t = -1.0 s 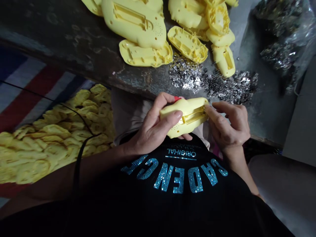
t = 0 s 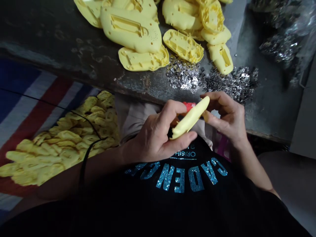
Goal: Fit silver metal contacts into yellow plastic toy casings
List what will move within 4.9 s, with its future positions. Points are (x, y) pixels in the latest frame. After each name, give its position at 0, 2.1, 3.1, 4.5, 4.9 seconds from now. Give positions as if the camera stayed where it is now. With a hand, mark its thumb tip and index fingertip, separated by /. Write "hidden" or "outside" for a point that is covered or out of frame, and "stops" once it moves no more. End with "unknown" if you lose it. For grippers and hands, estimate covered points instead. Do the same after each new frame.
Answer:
yellow plastic toy casing: (191, 118) (148, 113) (169, 114) (179, 115) (177, 115)
left hand: (193, 145)/(194, 110) (161, 141)/(137, 96) (164, 134)/(161, 98) (179, 147)/(169, 106) (180, 145)/(170, 102)
right hand: (201, 113)/(201, 100) (178, 122)/(177, 115) (197, 88)/(199, 92) (192, 110)/(196, 117) (196, 111)/(196, 115)

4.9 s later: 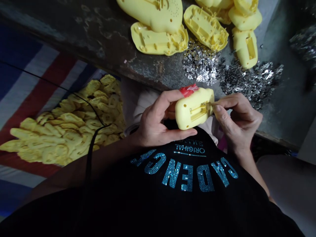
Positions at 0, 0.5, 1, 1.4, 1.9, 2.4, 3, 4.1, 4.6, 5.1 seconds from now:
yellow plastic toy casing: (195, 109) (205, 116) (216, 138) (220, 137) (201, 125) (197, 114) (198, 114) (196, 114) (196, 115) (198, 113)
left hand: (193, 141)/(189, 93) (195, 147)/(219, 112) (193, 166)/(229, 124) (200, 164)/(221, 141) (194, 140)/(205, 111) (190, 124)/(199, 97) (204, 116)/(201, 100) (202, 117)/(194, 101) (201, 118)/(194, 102) (200, 118)/(201, 98)
right hand: (214, 106)/(214, 112) (211, 111)/(216, 91) (220, 130)/(238, 115) (224, 133)/(244, 118) (224, 109)/(224, 97) (223, 99)/(222, 87) (231, 98)/(227, 94) (246, 101)/(243, 99) (234, 100)/(231, 102) (227, 102)/(227, 102)

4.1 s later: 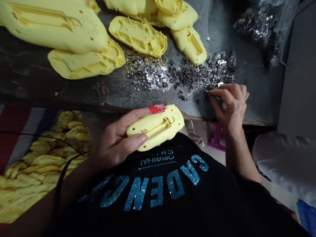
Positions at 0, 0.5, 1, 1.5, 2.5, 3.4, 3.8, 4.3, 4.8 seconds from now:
yellow plastic toy casing: (156, 127) (156, 128) (156, 126) (154, 128) (149, 131) (149, 128) (145, 130) (147, 131) (170, 127)
small silver metal contact: hidden (195, 100) (192, 100) (194, 105) (170, 126) (170, 123) (170, 123) (160, 124) hidden
right hand: (209, 96)/(208, 94) (199, 99)/(199, 100) (193, 102)/(194, 102) (195, 106)/(194, 105) (174, 128)/(171, 129) (181, 127)/(168, 129) (182, 126)/(167, 127) (183, 122)/(172, 115) (176, 123)/(174, 95)

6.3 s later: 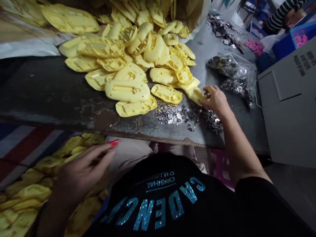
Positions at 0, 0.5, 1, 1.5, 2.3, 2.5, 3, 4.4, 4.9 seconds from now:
yellow plastic toy casing: (196, 95) (193, 95) (196, 95) (187, 132) (160, 144) (159, 146) (163, 145) (167, 149) (167, 148)
small silver metal contact: hidden hidden hidden hidden hidden hidden (205, 137) (186, 135) (187, 137)
left hand: (118, 157)/(120, 145) (157, 144)/(162, 141) (163, 141)/(167, 138) (186, 116)/(189, 110) (152, 135)/(152, 131) (151, 136)/(151, 131) (156, 137)/(156, 130) (168, 145)/(169, 132) (166, 142)/(168, 131)
right hand: (200, 98)/(202, 90) (189, 95)/(195, 92) (200, 92)/(199, 89) (193, 124)/(188, 115) (195, 134)/(193, 133) (190, 138)/(188, 137) (209, 140)/(206, 138) (191, 140)/(185, 139) (193, 141)/(186, 138)

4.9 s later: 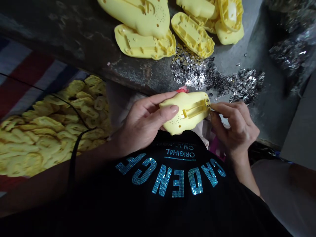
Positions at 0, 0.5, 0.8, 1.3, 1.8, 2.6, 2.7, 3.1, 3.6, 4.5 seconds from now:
yellow plastic toy casing: (186, 112) (186, 114) (193, 116) (207, 129) (213, 143) (183, 106) (173, 108) (166, 109) (167, 108) (177, 113)
left hand: (183, 105)/(186, 91) (186, 109)/(188, 93) (194, 127)/(196, 98) (188, 169)/(217, 99) (197, 178)/(229, 127) (182, 113)/(182, 73) (176, 139)/(174, 81) (162, 111)/(166, 85) (164, 110)/(167, 84) (176, 112)/(182, 89)
right hand: (212, 114)/(209, 107) (216, 113)/(211, 105) (210, 113)/(210, 95) (213, 120)/(223, 102) (221, 134)/(235, 112) (198, 102)/(199, 95) (194, 108)/(194, 104) (217, 102)/(214, 102) (208, 100)/(208, 105) (202, 118)/(205, 117)

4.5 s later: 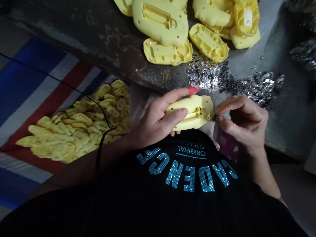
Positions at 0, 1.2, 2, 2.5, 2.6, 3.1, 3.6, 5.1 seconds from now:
yellow plastic toy casing: (191, 112) (194, 114) (200, 111) (210, 110) (212, 111) (222, 131) (182, 103) (195, 109)
small silver metal contact: (215, 117) (206, 117) (207, 116) hidden hidden hidden hidden hidden
left hand: (190, 111)/(196, 90) (194, 106)/(206, 92) (197, 111)/(216, 92) (210, 123)/(231, 94) (216, 129)/(225, 91) (210, 166)/(227, 135) (175, 133)/(182, 83) (190, 133)/(196, 90)
right hand: (215, 118)/(218, 117) (209, 121)/(206, 120) (208, 117)/(215, 97) (207, 116)/(215, 92) (211, 116)/(222, 91) (222, 128)/(242, 104) (218, 96)/(215, 96) (218, 101)/(219, 105)

